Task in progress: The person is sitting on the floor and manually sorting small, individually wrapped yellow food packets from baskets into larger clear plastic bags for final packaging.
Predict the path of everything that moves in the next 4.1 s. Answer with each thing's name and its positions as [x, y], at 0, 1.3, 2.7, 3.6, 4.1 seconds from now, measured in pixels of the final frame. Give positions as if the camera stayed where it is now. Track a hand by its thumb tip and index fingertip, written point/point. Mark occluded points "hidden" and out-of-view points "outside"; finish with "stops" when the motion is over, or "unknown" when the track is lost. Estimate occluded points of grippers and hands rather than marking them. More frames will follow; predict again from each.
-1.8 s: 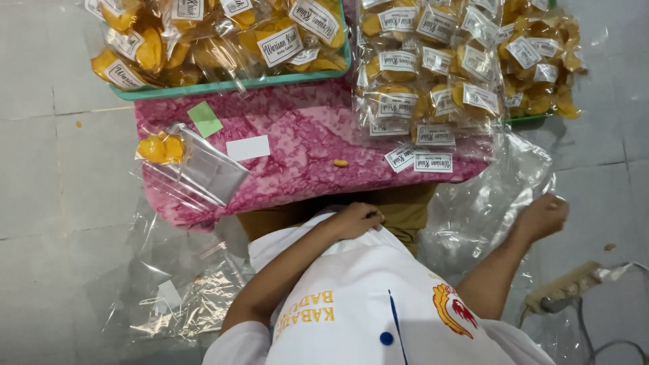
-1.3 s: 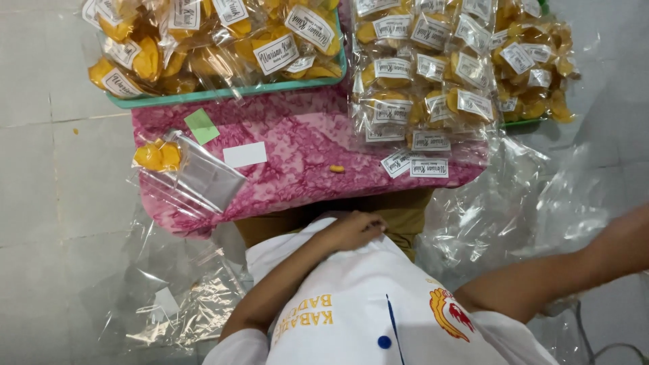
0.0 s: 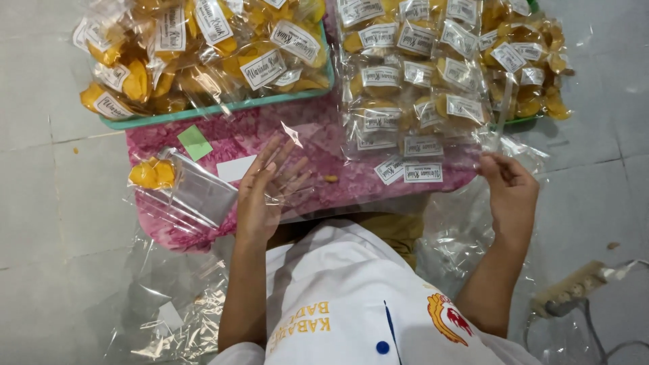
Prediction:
large clear plastic bag: [390, 177] [455, 128] [428, 117] [426, 128] [427, 125]
labelled yellow chip packet: hidden hidden hidden [286, 37] [419, 144]
left hand: [273, 167]/[278, 139] [437, 220]/[451, 162] [418, 198]/[425, 175] [421, 192]/[425, 177] [412, 228]/[392, 187]
right hand: [486, 163]/[487, 156] [489, 182]/[489, 155] [235, 59]/[214, 22] outside [447, 100]/[444, 86]

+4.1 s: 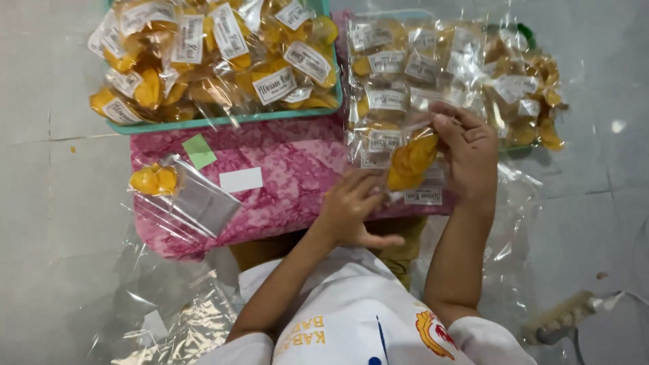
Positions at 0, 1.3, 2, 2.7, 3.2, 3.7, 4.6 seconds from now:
large clear plastic bag: [421, 142] [425, 155] stops
labelled yellow chip packet: [413, 160] [407, 194] [409, 185] [418, 154] [425, 185] [505, 184] [440, 181]
left hand: [403, 241]/[385, 200] [403, 190]/[404, 181] [403, 186]/[403, 162] [399, 186]/[396, 180] [403, 213]/[396, 195] [380, 200]/[377, 175] [410, 210]/[414, 208]
right hand: [440, 120]/[438, 107] [436, 196]/[426, 189] [421, 189]/[430, 167] [400, 195]/[404, 202] [417, 212]/[430, 187] [496, 212]/[494, 191] [434, 213]/[446, 187]

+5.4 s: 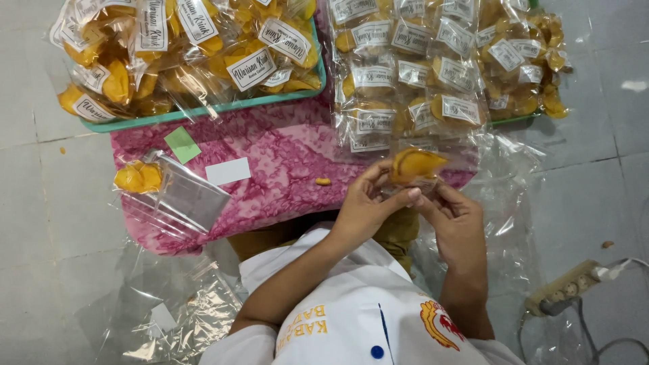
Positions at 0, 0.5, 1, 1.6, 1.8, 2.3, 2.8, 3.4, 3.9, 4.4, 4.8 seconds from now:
large clear plastic bag: [418, 140] [418, 140] [418, 140] [418, 140] [418, 140] [418, 140] [418, 140] [424, 137] [442, 139] [462, 139] [456, 145]
labelled yellow chip packet: [414, 170] [398, 179] [393, 183] [401, 187] [408, 177] [422, 155] [488, 164] [434, 227] [457, 189] [441, 149] [427, 125]
left hand: [420, 196]/[408, 161] [418, 200]/[409, 163] [410, 207]/[408, 169] [414, 206]/[417, 173] [422, 201]/[424, 160] [431, 178]/[416, 116] [380, 213]/[390, 189] [391, 172]/[393, 164] [420, 189]/[427, 179] [429, 223]/[449, 209] [433, 236]/[452, 232]
right hand: [417, 203]/[422, 187] [412, 197]/[441, 154] [421, 191]/[444, 157] [420, 201]/[436, 170] [422, 192]/[435, 168] [429, 177]/[436, 158] [489, 186]/[492, 179] [461, 248]/[456, 225] [482, 207]/[483, 189] [457, 194]/[462, 157] [438, 173]/[440, 137]

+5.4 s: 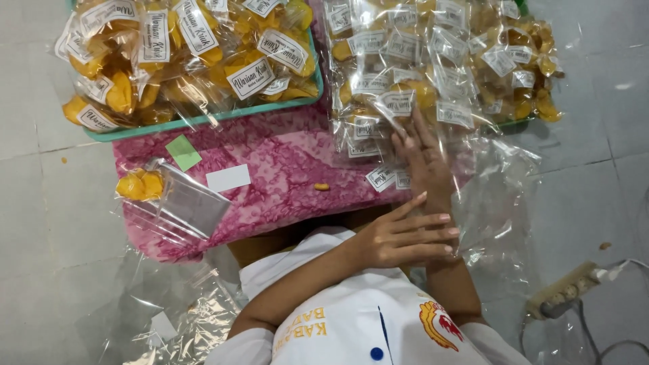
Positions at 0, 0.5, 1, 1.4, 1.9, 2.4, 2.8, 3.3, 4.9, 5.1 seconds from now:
large clear plastic bag: [446, 157] [448, 165] [450, 167] [454, 167] [451, 166] [456, 171] [457, 177] [454, 174] [444, 163] [444, 158]
labelled yellow chip packet: [405, 101] [414, 77] [398, 64] [399, 66] [399, 65] [399, 78] [407, 94] [409, 86] [395, 75] [394, 71]
left hand: [435, 257]/[453, 248] [442, 298]/[463, 285] [406, 315]/[449, 262] [387, 86]/[376, 91] [383, 90]/[372, 74] [392, 102]/[371, 79] [415, 133]/[389, 89] [417, 114]/[400, 91] [381, 97]/[352, 62] [380, 94]/[353, 62]
right hand: [407, 139]/[416, 108] [395, 132]/[405, 92] [395, 114]/[404, 69] [397, 124]/[405, 78] [401, 125]/[394, 97] [436, 108]/[453, 65] [413, 108]/[464, 73] [417, 95]/[465, 79] [408, 135]/[399, 104] [435, 200]/[429, 158]

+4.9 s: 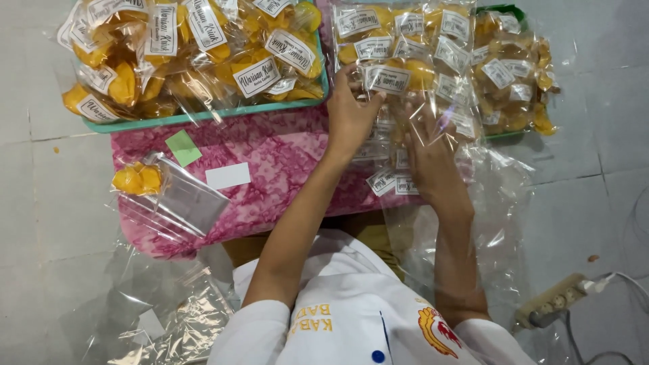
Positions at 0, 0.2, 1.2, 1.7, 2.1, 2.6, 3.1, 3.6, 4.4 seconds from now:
labelled yellow chip packet: [396, 78] [395, 75] [396, 59] stops
labelled yellow chip packet: [205, 24] [205, 24] [205, 24] [210, 22] [210, 28] [343, 120] [401, 175] [410, 176] [390, 185]
left hand: [381, 100]/[354, 64] [380, 96]/[355, 63] [298, 64]/[278, 38] [229, 51]/[220, 17] [225, 56]/[226, 61] [325, 154]/[327, 160] [358, 207]/[372, 217] [377, 202]/[364, 166] [376, 206]/[368, 178]
right hand: [406, 138]/[399, 107] [430, 204]/[427, 162] unknown

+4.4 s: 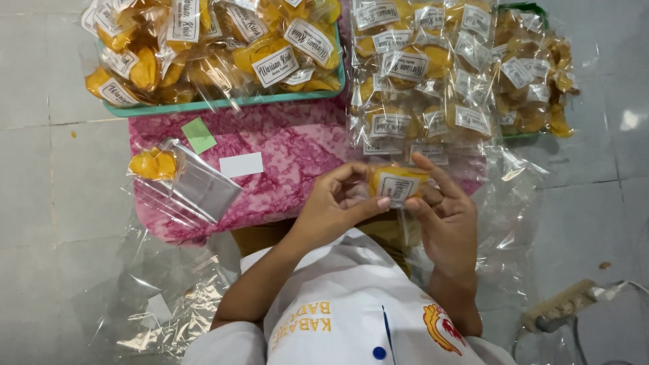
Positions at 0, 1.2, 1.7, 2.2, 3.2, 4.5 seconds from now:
labelled yellow chip packet: [398, 187] [459, 302] [481, 274] [491, 338] [482, 262] [474, 141]
left hand: [382, 206]/[375, 179] [445, 228]/[445, 204] [459, 238]/[453, 223] [496, 225]/[474, 227] [499, 247]/[495, 240] [479, 273]/[476, 270]
right hand: [405, 203]/[419, 159] [482, 300]/[481, 303] [502, 301]/[497, 272] [530, 351]/[514, 339] [502, 310]/[490, 266] [447, 201]/[470, 151]

